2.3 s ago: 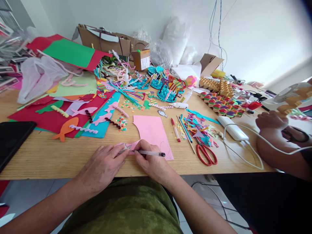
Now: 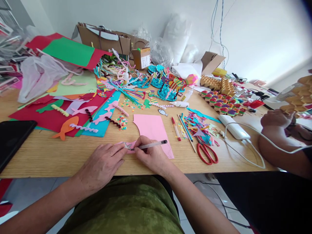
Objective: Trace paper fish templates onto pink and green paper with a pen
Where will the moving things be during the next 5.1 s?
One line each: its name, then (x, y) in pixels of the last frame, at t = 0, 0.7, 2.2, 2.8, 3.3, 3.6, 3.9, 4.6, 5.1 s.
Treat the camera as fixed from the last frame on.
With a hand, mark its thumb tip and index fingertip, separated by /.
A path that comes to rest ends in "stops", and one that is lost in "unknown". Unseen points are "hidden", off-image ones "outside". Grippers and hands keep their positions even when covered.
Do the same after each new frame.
clear pen with black end: (151, 145) (146, 144) (146, 143) (147, 145) (144, 147) (141, 150) (146, 148) (144, 151) (143, 149)
left hand: (122, 156)/(128, 151) (121, 156)/(128, 152) (118, 156)/(130, 151) (111, 152)/(126, 150) stops
right hand: (135, 149)/(135, 151) (132, 149)/(132, 151) (134, 147)/(133, 148) (132, 150)/(132, 151) (131, 150)/(129, 151) (129, 152)/(128, 154) (132, 152)/(130, 153) (130, 152)/(129, 155) (129, 152)/(127, 155)

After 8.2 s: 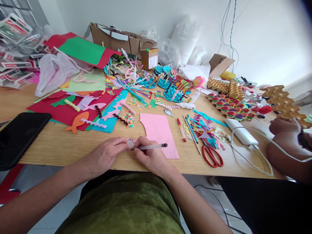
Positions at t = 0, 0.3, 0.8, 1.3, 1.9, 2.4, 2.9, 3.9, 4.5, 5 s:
clear pen with black end: (151, 147) (150, 146) (146, 146) (150, 146) (147, 142) (150, 143) (152, 148) (147, 143) (142, 143) (140, 145)
small white paper fish template: (130, 144) (130, 143) (128, 142) (130, 143) (129, 143) (130, 143) (129, 144) (127, 144) (124, 144) (126, 144)
left hand: (118, 147)/(132, 149) (118, 146)/(131, 150) (118, 147)/(131, 149) (120, 147)/(132, 151) (118, 148)/(132, 151) (118, 148)/(133, 150) (120, 147)/(131, 148) (122, 142)/(125, 151) (120, 142)/(122, 149) (120, 141)/(123, 147)
right hand: (136, 150)/(135, 152) (134, 149)/(132, 151) (132, 149)/(130, 152) (135, 150)/(134, 152) (135, 148)/(133, 150) (137, 148)/(137, 149) (137, 142)/(135, 142) (133, 150)/(130, 151) (127, 148)/(126, 150) (125, 147)/(124, 150)

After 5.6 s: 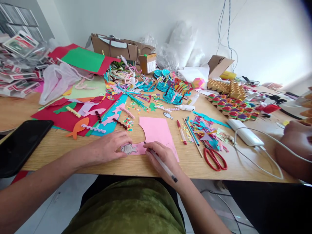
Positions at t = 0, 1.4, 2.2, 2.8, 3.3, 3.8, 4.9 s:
clear pen with black end: (161, 163) (160, 162) (163, 164) (196, 167) (186, 169) (167, 167) (145, 155)
small white paper fish template: (128, 149) (155, 116) stops
left hand: (125, 151)/(131, 148) (153, 115)/(154, 114) (157, 114)/(158, 115) (153, 114)/(152, 116) (128, 144)/(133, 145) (116, 144)/(125, 149) (113, 154)/(128, 154)
right hand: (149, 151)/(142, 149) (154, 157)/(146, 154) (154, 155)/(146, 154) (180, 153)/(173, 149) (175, 158)/(170, 150) (153, 155)/(149, 152) (132, 150)/(129, 150)

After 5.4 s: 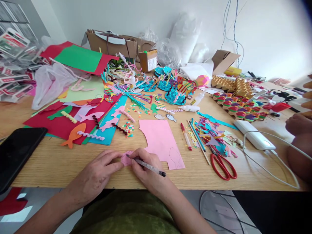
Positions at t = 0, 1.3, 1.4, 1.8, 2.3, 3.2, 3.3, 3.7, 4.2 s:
clear pen with black end: (147, 165) (149, 170) (147, 169) (146, 168) (148, 172) (148, 170) stops
right hand: (132, 160)/(128, 160) (134, 163)/(130, 164) (133, 162)/(129, 164) (132, 162)/(128, 164) (135, 167)/(130, 167) (135, 164)/(129, 166) (136, 166)/(131, 168) (134, 163)/(129, 164) (135, 166)/(130, 168)

